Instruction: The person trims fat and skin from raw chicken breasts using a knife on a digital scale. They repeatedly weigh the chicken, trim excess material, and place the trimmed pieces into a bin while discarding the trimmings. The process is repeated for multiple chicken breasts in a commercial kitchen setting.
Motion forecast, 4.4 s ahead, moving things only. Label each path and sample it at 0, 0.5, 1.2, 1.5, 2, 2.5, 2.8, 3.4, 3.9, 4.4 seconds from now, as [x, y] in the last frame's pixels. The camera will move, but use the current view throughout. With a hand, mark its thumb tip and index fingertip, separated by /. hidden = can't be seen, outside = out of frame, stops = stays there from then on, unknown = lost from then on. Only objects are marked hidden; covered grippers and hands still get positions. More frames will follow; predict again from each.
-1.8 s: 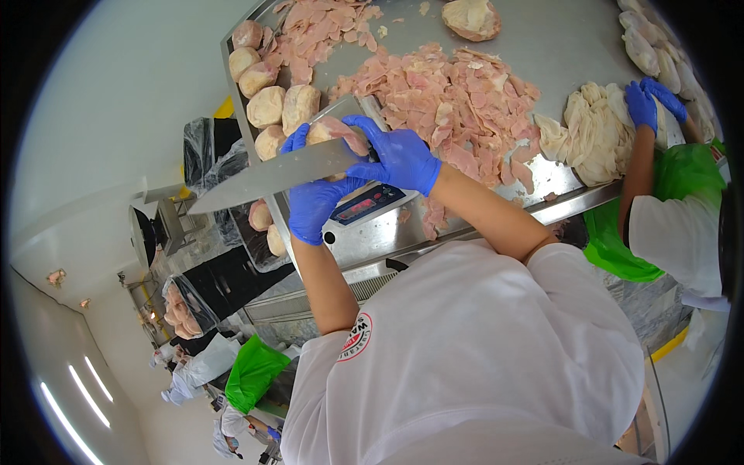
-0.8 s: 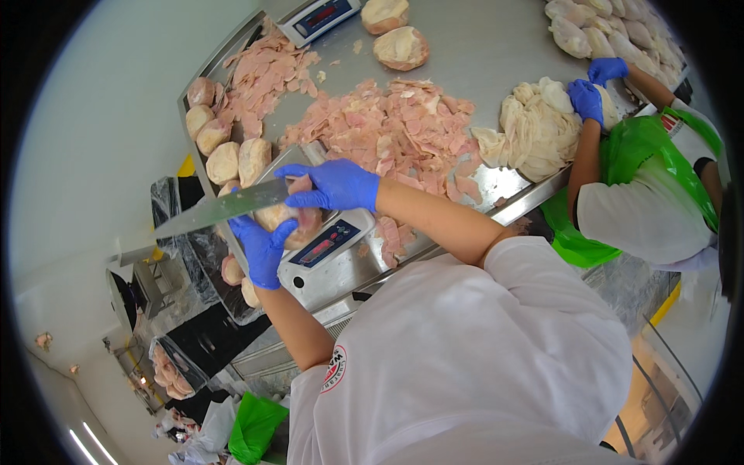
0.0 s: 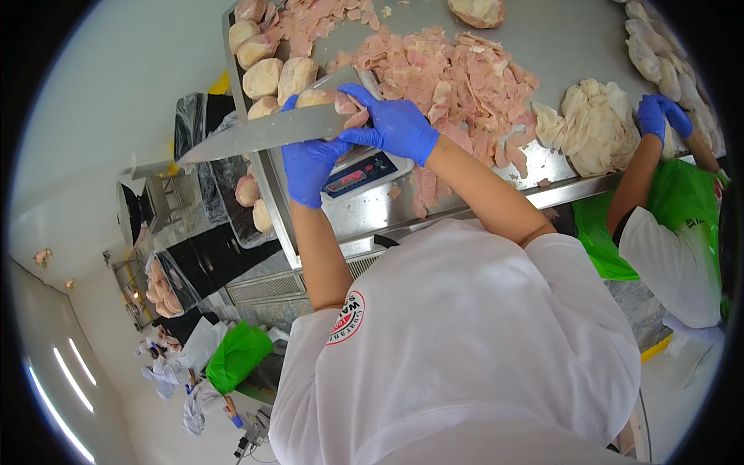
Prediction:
large knife with black handle: [291, 127] [409, 65] [399, 66] [361, 96] [373, 141] [317, 150] [321, 144] [300, 132] [283, 93] [403, 64]
round pink and cream chicken piece: [320, 110] [320, 123] [320, 123] [323, 125] [330, 115] [330, 114] [328, 113] [331, 117] [331, 123] [328, 122]
small fatty chicken trimming: hidden hidden hidden hidden hidden hidden [346, 123] [340, 110] [326, 76] hidden
left hand: [358, 137]/[303, 98] [328, 138]/[252, 118] [315, 159]/[247, 121] [339, 146]/[296, 92] [345, 140]/[309, 90] [347, 146]/[308, 92] [351, 152]/[308, 92] [347, 154]/[309, 90] [350, 153]/[296, 92] [291, 103]/[279, 88]
right hand: [343, 142]/[347, 92] [427, 95]/[443, 75] [419, 103]/[435, 76] [404, 131]/[418, 85] [404, 156]/[417, 95] [352, 158]/[356, 89] [360, 148]/[364, 83] [344, 135]/[342, 83] [322, 99]/[328, 78] [402, 69]/[389, 73]

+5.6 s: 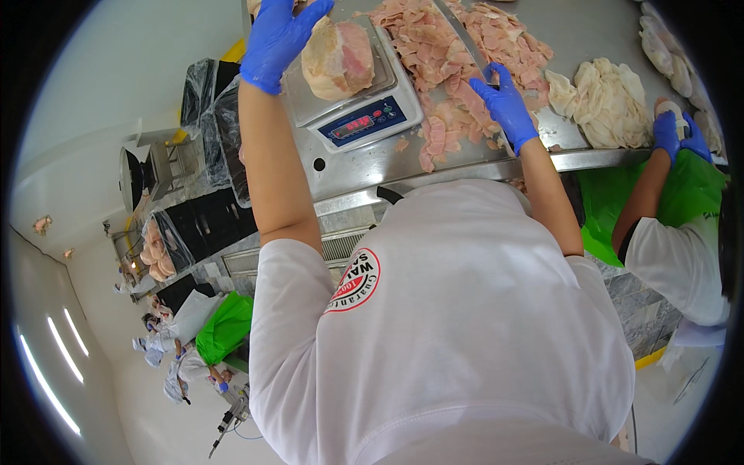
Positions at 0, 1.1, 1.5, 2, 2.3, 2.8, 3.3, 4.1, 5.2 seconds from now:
large knife with black handle: [472, 49] [453, 64] stops
round pink and cream chicken piece: [338, 59] [257, 178] hidden hidden hidden hidden hidden hidden hidden
round pale fat-covered chicken piece: outside outside outside outside [493, 8] outside [347, 63] [349, 58] [252, 157]
left hand: [328, 1]/outside [263, 187]/[269, 166] [237, 182]/[236, 178] [241, 165]/[229, 160] [273, 130]/[256, 118] [324, 119]/[306, 97] [297, 137]/[281, 118] [293, 151]/[282, 134] [248, 173]/[249, 160]
right hand: [470, 81]/[488, 69] [278, 183]/[260, 145] [390, 16]/outside outside outside outside [341, 44]/[352, 21] [389, 7]/[397, 3] [285, 133]/[266, 100]

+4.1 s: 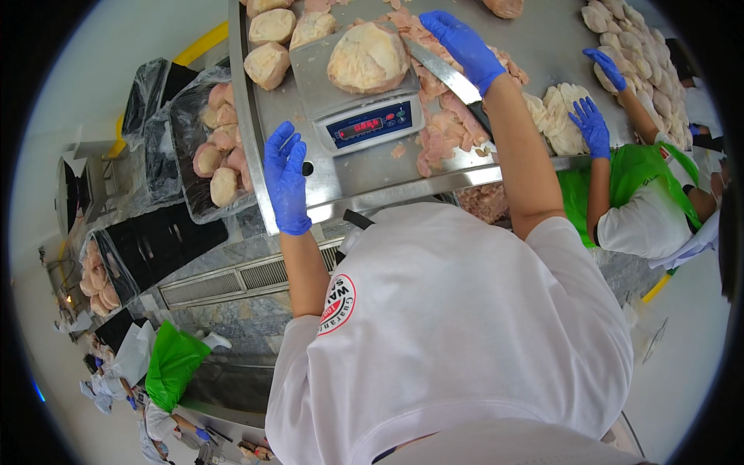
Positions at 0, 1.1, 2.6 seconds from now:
round pale fat-covered chicken piece: [369, 59] [238, 154] hidden
round pinkish chicken piece: [503, 6] [503, 6] [511, 42]
left hand: [301, 146]/[287, 127] [231, 173]/[228, 160] [309, 126]/[306, 110]
right hand: [428, 20]/[424, 18] [312, 120]/[292, 80] [518, 27]/[504, 34]

